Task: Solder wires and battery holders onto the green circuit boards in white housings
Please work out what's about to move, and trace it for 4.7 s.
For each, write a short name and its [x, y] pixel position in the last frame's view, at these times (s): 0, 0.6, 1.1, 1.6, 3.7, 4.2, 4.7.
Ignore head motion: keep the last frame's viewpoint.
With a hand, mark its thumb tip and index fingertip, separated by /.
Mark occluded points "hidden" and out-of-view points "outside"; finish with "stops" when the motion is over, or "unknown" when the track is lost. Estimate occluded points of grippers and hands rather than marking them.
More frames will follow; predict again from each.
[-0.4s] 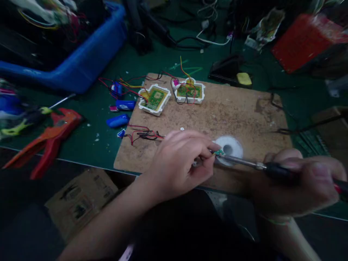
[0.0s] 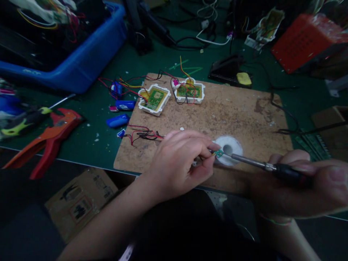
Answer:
black and red soldering iron: [285, 165] [288, 151] [262, 144] [264, 143] [294, 29] stops
small green circuit board: [219, 154] [219, 153] [217, 153] [219, 152] hidden [206, 139] [206, 139]

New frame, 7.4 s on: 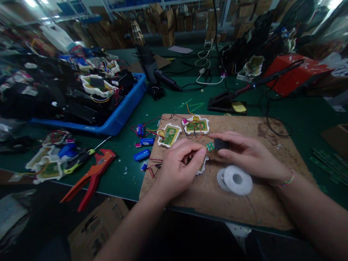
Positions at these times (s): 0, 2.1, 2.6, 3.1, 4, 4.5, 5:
small green circuit board: [210, 146] [206, 143] [209, 147] [212, 156] [210, 157] [210, 151] [213, 150]
black heat-shrink sleeve: [221, 144] hidden [219, 144] [218, 149] [218, 154] [219, 149] [223, 145]
left hand: [204, 151]/[207, 156] [202, 147]/[204, 153] [204, 149]/[207, 156] [205, 154]/[206, 163] [204, 155]/[204, 163] [206, 153]/[208, 162] [208, 153]/[212, 161]

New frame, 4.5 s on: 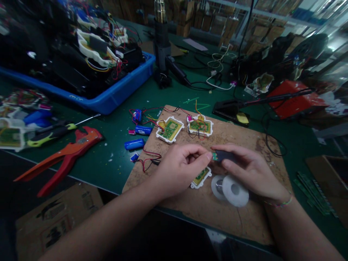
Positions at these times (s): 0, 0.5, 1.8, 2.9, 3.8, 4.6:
black heat-shrink sleeve: [226, 156] [232, 152] [227, 153] [228, 151] [229, 153] [220, 161]
left hand: [211, 157]/[210, 166] [214, 158]/[214, 167] [211, 156]/[213, 164] [213, 157]/[212, 157] [213, 162]/[212, 156] [208, 165]/[207, 157]
right hand: [220, 164]/[213, 149] [224, 160]/[221, 147] [218, 164]/[217, 153] [220, 158]/[214, 145] [222, 160]/[215, 150] [215, 170]/[207, 163]

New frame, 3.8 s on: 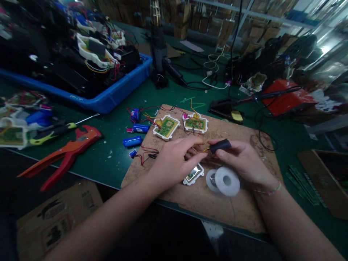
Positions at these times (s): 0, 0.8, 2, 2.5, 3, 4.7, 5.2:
green circuit board in white housing: [193, 173] [193, 173] [204, 176] hidden outside [243, 175] [243, 175]
black heat-shrink sleeve: [220, 146] [212, 154] hidden hidden hidden [243, 186] [243, 186]
blue battery pack with wires: [132, 141] [132, 141] [132, 141] [174, 156] [272, 155] [257, 139] [257, 139]
left hand: [206, 156]/[206, 150] [202, 159]/[201, 152] [218, 154]/[211, 161] unknown
right hand: [214, 154]/[208, 145] [208, 163]/[201, 157] [204, 161]/[204, 159] unknown

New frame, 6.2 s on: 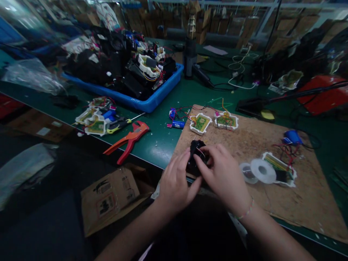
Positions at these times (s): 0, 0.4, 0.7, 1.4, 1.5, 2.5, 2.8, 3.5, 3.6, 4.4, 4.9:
small green circuit board: hidden hidden hidden [289, 177] [289, 176] [264, 174] [262, 174] [262, 175] [262, 176] [266, 179] [267, 179]
black plastic battery holder: [197, 157] [197, 159] [189, 150] [211, 152] stops
left hand: [198, 175]/[192, 154] [187, 170]/[188, 152] [181, 162]/[181, 144] [206, 170]/[207, 153] [213, 171]/[214, 155] [247, 174]/[253, 169] [250, 177]/[254, 170] [257, 179]/[258, 180] [257, 177]/[259, 179] [259, 182]/[263, 186] [257, 181]/[263, 184]
right hand: [198, 157]/[200, 153] [214, 177]/[212, 175] [273, 208]/[273, 205] [285, 183]/[289, 172] [285, 181]/[289, 171] [269, 177]/[270, 171] [267, 178]/[269, 173] [268, 178]/[273, 177] [268, 177]/[272, 175] [268, 178]/[270, 175] [284, 104]/[286, 106]

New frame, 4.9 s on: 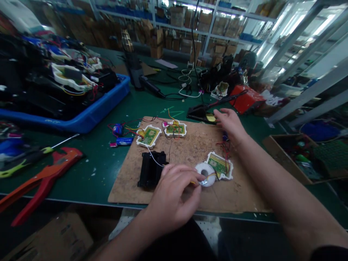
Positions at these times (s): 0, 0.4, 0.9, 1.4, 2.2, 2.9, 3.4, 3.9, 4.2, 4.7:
black and red soldering iron: [231, 99] [251, 97] [269, 165] [254, 189] [246, 190] [245, 191] [248, 190] [238, 186] [231, 184] [231, 187]
left hand: [196, 188]/[200, 189] [196, 188]/[198, 192] [196, 187]/[199, 188] [197, 188]/[198, 191] [197, 187]/[199, 189] [197, 187]/[199, 190] [197, 186]/[199, 191] [197, 188]/[200, 189] [198, 188]/[200, 187] [179, 143]/[179, 136]
right hand: [214, 109]/[218, 110] [237, 89]/[226, 103] [280, 161]/[264, 161] [258, 184]/[252, 186] [249, 184]/[243, 186] [248, 184]/[243, 186] [253, 184]/[247, 187] unknown

